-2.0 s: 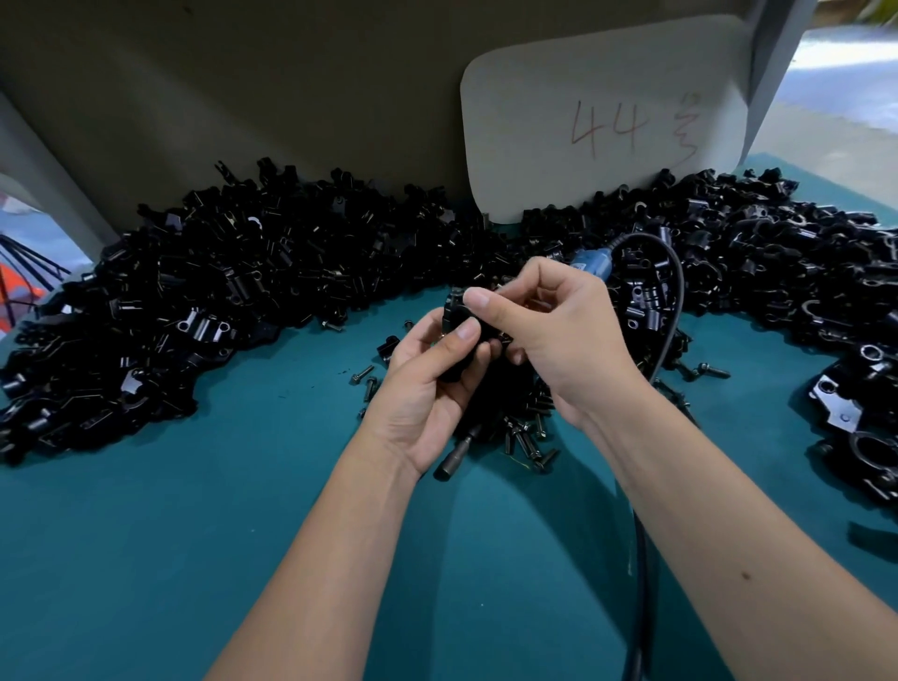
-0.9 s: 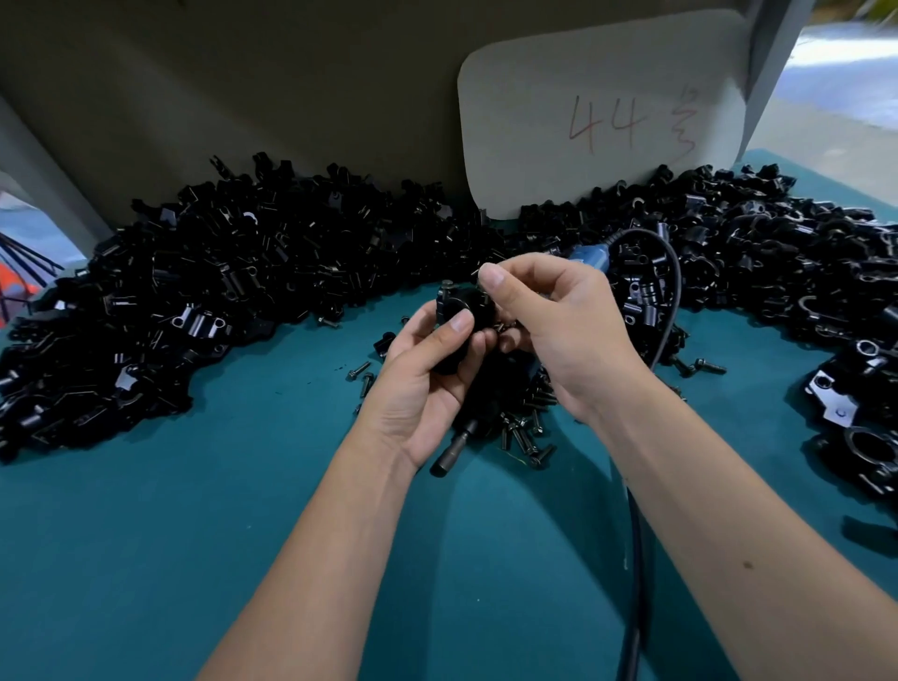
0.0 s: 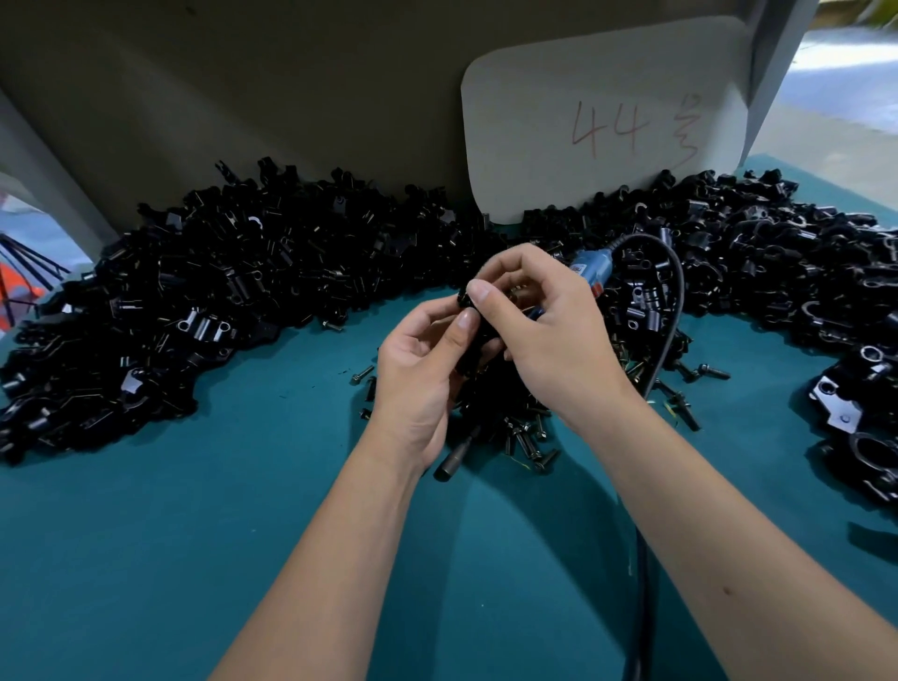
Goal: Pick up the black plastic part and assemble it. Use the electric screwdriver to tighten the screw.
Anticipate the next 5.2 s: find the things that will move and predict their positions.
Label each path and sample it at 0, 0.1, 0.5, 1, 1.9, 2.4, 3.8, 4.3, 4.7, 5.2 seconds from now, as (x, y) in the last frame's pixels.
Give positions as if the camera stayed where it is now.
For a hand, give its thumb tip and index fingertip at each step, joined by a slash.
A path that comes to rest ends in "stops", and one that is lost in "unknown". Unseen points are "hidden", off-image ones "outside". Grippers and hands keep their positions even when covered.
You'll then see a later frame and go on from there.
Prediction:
blue electric screwdriver: (540, 323) (540, 323) (540, 323) (540, 323) (540, 323) (535, 329) (718, 213) (729, 222) (725, 239) (717, 242)
black plastic clamp assembly: (477, 326) (478, 326) (480, 330) (480, 319) (490, 337) (450, 328) (458, 346) (469, 356) stops
left hand: (471, 313)/(475, 300) (473, 314)/(475, 301) (489, 329)/(484, 307) (480, 331)/(472, 308) (490, 341)/(488, 313) (444, 314)/(450, 311) (473, 320)/(465, 348) (494, 345)/(482, 370) stops
right hand: (476, 287)/(481, 300) (480, 288)/(480, 300) (478, 288)/(499, 308) (490, 302)/(488, 300) (487, 302)/(498, 323) (510, 269)/(560, 292) (718, 129)/(694, 182) (781, 128)/(733, 176) (775, 157)/(735, 186) (756, 167)/(720, 188)

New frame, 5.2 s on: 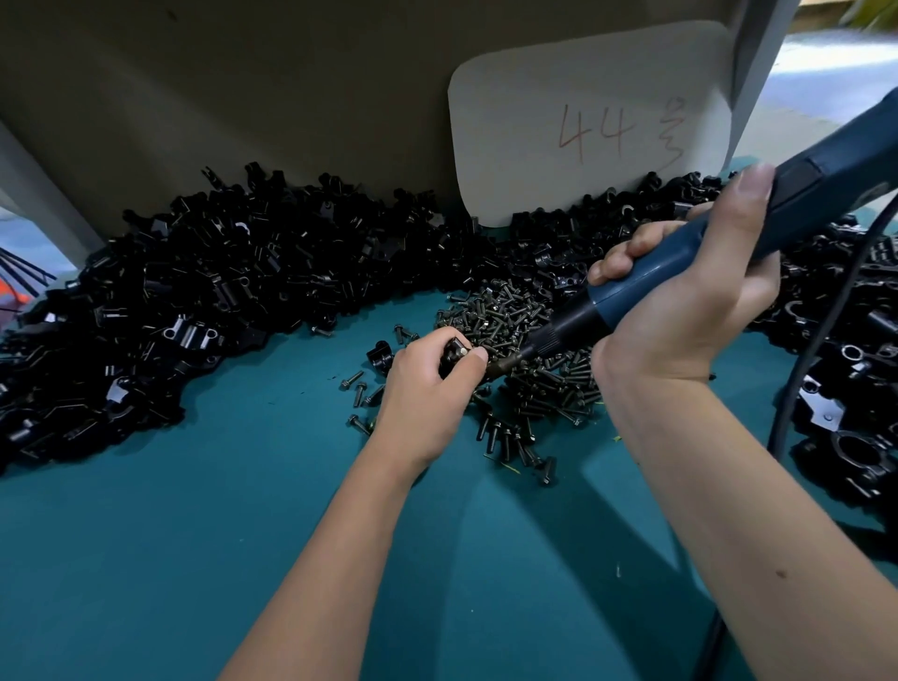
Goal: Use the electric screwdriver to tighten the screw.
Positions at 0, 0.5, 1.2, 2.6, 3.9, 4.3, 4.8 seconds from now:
blue electric screwdriver: (695, 247) (689, 250) (708, 231) (711, 199) (706, 279) stops
black plastic clamp assembly: (453, 359) (453, 360) (452, 356) (416, 347) (462, 365) (468, 368) (471, 369)
left hand: (481, 347)/(468, 372) (480, 351)/(469, 378) (474, 348)/(463, 377) (434, 331)/(423, 367) (487, 360)/(457, 380) (493, 366)/(463, 385) (496, 367)/(469, 383)
right hand: (733, 171)/(700, 193) (725, 171)/(681, 207) (705, 175)/(666, 211) (708, 102)/(668, 150) (685, 211)/(699, 243) (684, 217)/(700, 248) (686, 222)/(698, 251)

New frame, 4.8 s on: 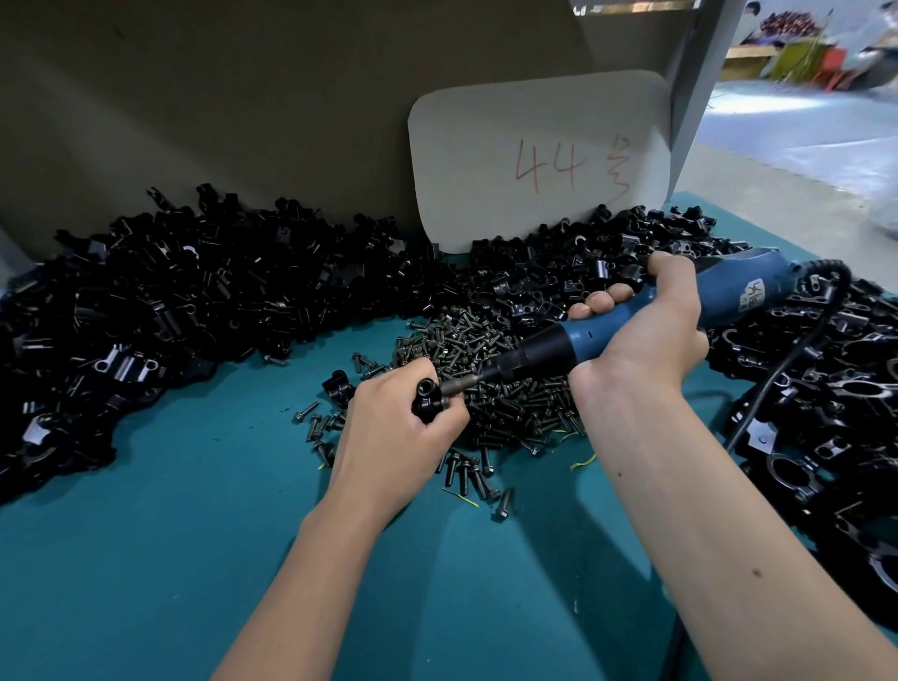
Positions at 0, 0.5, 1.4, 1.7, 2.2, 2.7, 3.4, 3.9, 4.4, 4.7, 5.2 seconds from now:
left hand: (454, 398)/(427, 414) (456, 401)/(428, 416) (450, 404)/(414, 414) (451, 402)/(413, 409) (457, 393)/(423, 402) (463, 388)/(425, 400) (472, 390)/(426, 403) (470, 390)/(427, 401) (467, 390)/(422, 404) stops
right hand: (630, 258)/(642, 285) (630, 259)/(640, 283) (633, 259)/(644, 284) (633, 259)/(646, 284) (638, 261)/(648, 285) (644, 266)/(656, 291) (630, 274)/(645, 292) (629, 272)/(644, 289) (623, 269)/(638, 286) (620, 267)/(636, 287) (625, 276)/(640, 291)

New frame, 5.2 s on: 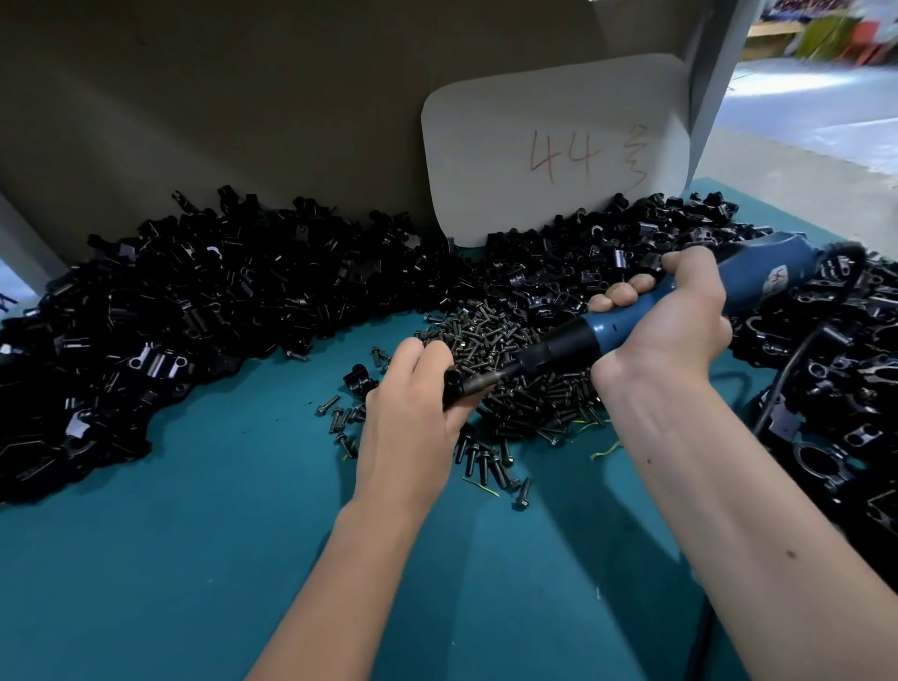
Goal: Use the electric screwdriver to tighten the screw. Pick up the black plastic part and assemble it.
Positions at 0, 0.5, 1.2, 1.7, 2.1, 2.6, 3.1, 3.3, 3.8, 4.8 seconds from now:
blue electric screwdriver: (662, 300) (709, 273) (686, 258) (680, 251) (680, 254) (701, 229) (522, 337) (502, 356) (508, 387) (508, 387)
black plastic clamp assembly: (450, 388) (432, 386) (454, 392) (455, 394) (453, 393) (433, 385) (391, 371) (395, 372) (427, 382) (840, 387)
left hand: (478, 381)/(441, 391) (424, 349)/(420, 384) (457, 359)/(451, 407) (461, 362)/(443, 409) (458, 360)/(439, 410) (426, 346)/(422, 389) (360, 339)/(398, 363) (362, 338)/(398, 345) (390, 327)/(431, 365) (858, 373)/(805, 400)
right hand: (645, 264)/(660, 279) (693, 213)/(707, 245) (661, 199)/(679, 222) (641, 213)/(669, 226) (642, 218)/(677, 218) (674, 152)/(680, 180) (494, 325)/(542, 293) (473, 341)/(520, 299) (415, 366)/(463, 364) (854, 420)/(874, 389)

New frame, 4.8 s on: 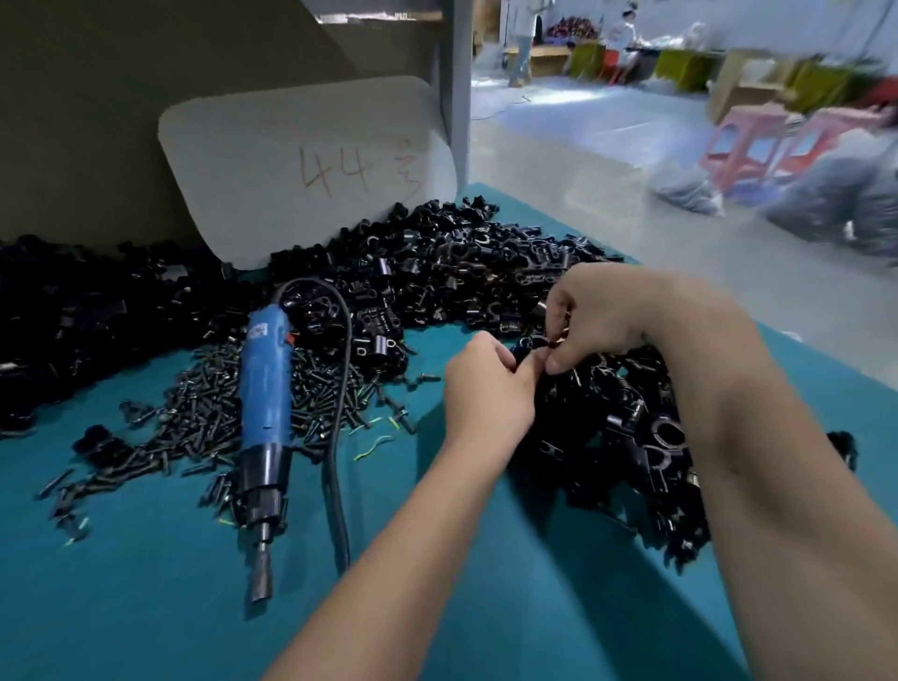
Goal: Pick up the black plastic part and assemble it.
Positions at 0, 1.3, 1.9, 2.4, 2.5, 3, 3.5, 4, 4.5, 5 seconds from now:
black plastic clamp bracket: hidden hidden hidden (80, 402) (91, 398) (72, 371) (139, 391) (151, 388) (172, 378) (178, 388)
small black plastic clamp cap: hidden (226, 309) (94, 400) (125, 379) (134, 369) (181, 333) (167, 317) (179, 341) (184, 361) (188, 364)
left hand: (542, 338)/(514, 367) (139, 359)/(149, 384) (43, 416)/outside (107, 406)/(58, 368) (116, 402)/(62, 369) (91, 375)/(60, 355) (128, 370)/(172, 348) (170, 372)/(145, 341) (199, 386)/(172, 351) (170, 368)/(188, 358)
right hand: (542, 375)/(555, 348) (189, 314)/(228, 301) (56, 413)/(95, 399) (88, 386)/(125, 374) (98, 378)/(132, 366) (183, 360)/(168, 331) (180, 323)/(186, 315) (192, 368)/(175, 327) (188, 397)/(200, 362) (264, 337)/(269, 346)

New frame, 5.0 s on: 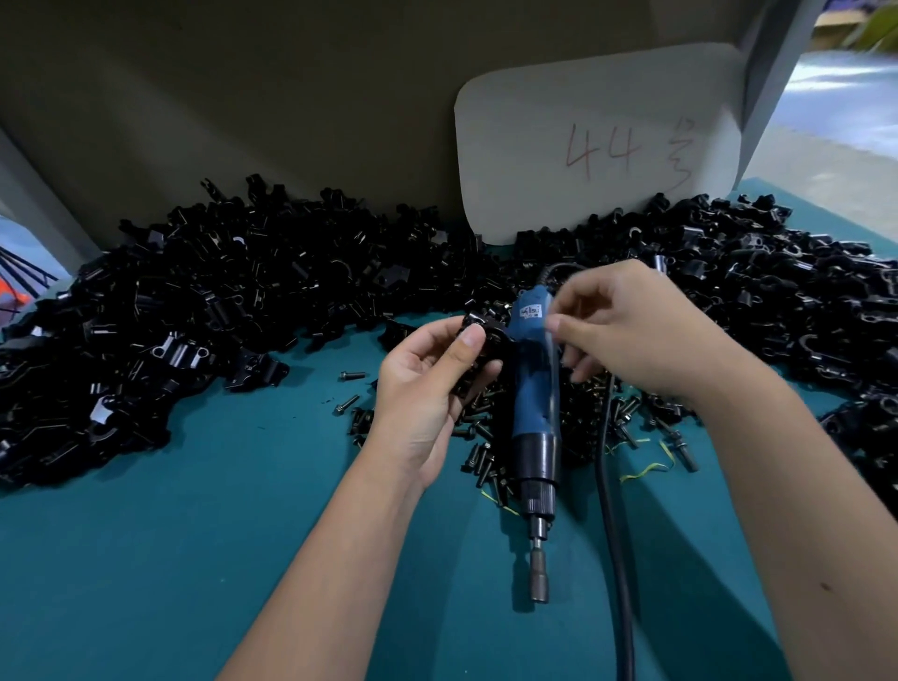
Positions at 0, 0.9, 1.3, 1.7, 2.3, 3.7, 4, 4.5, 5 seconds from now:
black plastic clamp bracket: (474, 354) (470, 353) (477, 353) (495, 346) (493, 348) (485, 336) stops
small black plastic clamp cap: (488, 333) (487, 325) (492, 329) (506, 333) (506, 336) (493, 310) (492, 317) (488, 316) (489, 324)
left hand: (480, 334)/(482, 326) (467, 324)/(470, 327) (474, 332)/(474, 327) (505, 349)/(495, 331) (507, 353)/(501, 333) (482, 340)/(481, 315) (490, 347)/(479, 321) (481, 336)/(480, 324) (490, 344)/(488, 328)
right hand: (547, 320)/(553, 331) (587, 426)/(591, 408) (581, 332)/(582, 339) (519, 314)/(514, 320) (491, 326)/(523, 339) (501, 321)/(519, 322) (502, 334)/(517, 330) (495, 323)/(508, 328) (496, 326)/(496, 327)

